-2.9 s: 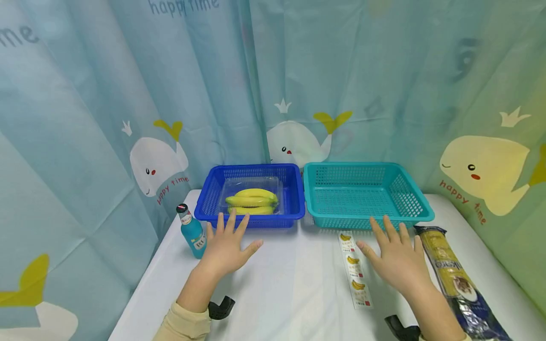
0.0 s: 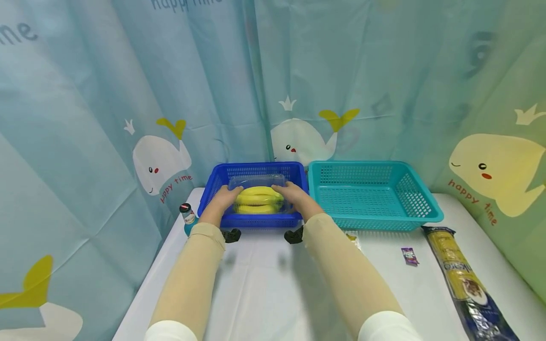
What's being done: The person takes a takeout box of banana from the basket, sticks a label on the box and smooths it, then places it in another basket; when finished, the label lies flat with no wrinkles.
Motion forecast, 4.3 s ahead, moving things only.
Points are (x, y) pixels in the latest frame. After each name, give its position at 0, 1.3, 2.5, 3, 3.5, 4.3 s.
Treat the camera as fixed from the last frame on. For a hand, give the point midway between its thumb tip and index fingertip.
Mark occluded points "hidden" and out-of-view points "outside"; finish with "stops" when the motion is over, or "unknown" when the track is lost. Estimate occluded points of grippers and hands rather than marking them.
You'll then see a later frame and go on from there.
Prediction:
clear plastic box of bananas: (258, 195) (278, 193) (300, 247) (300, 255) stops
left hand: (243, 185) (254, 173) (274, 220) (274, 228) (274, 229) (271, 231)
right hand: (291, 184) (325, 172) (346, 219) (343, 227) stops

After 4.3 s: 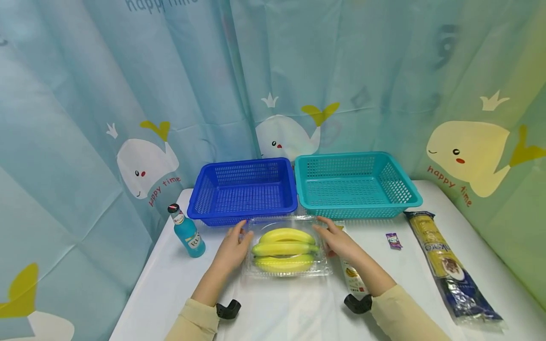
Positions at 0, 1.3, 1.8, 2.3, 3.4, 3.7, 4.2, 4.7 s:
left hand: (260, 226) (360, 310) (356, 305) stops
right hand: (327, 221) (358, 256) (358, 260) (357, 262) (355, 260) (354, 262) (357, 261) (364, 252)

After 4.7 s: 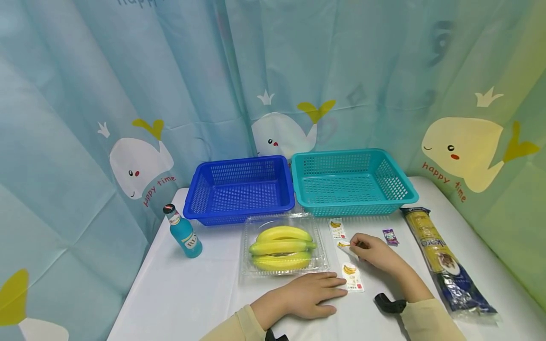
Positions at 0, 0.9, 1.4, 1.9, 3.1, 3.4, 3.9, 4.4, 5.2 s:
white banana label sticker: (346, 248) (360, 235) (359, 237) (360, 235) (357, 232) (350, 222) (320, 213) (298, 216) (283, 222)
left hand: (353, 302) (354, 305) (330, 267) (268, 222) (258, 224) stops
right hand: (362, 249) (375, 242) (370, 233) (368, 235) (366, 233) (359, 224) (330, 215) (307, 218) (292, 223)

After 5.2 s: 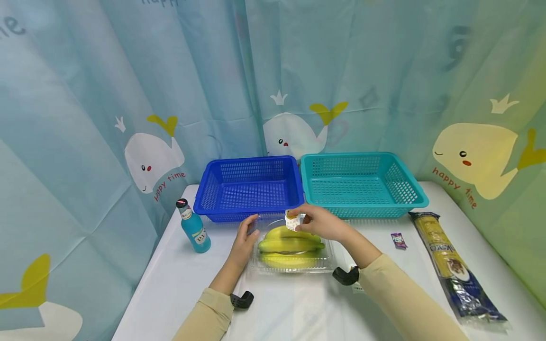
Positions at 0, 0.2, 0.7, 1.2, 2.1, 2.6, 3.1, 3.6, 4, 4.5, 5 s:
white banana label sticker: (293, 221) (293, 225) (293, 229) stops
right hand: (301, 223) (301, 226) (301, 231) (300, 233) (304, 232) (300, 231) (297, 231) (309, 222) (330, 215) (335, 218) (333, 220)

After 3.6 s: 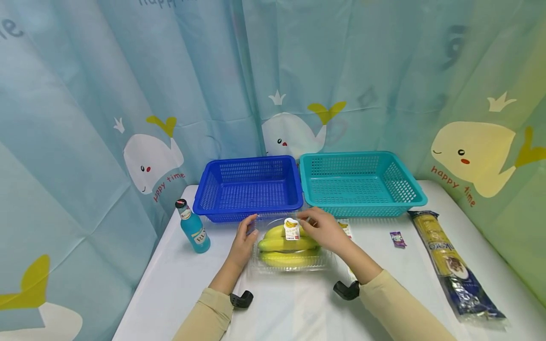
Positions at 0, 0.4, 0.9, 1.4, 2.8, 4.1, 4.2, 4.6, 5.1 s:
clear plastic box of bananas: (291, 243) (291, 243) (291, 243) (291, 243) (312, 234) (346, 183) (348, 181) stops
white banana label sticker: (292, 229) (292, 229) (292, 229) (292, 229) (311, 219) (348, 169) (351, 166) (352, 161) (353, 168)
left hand: (266, 223) (267, 223) (267, 223) (266, 222) (280, 212) (310, 170) (314, 167) (321, 164) (330, 171)
right hand: (308, 221) (328, 215) (334, 218) (332, 219) (358, 204) (403, 172) (405, 169) (405, 162) (399, 166)

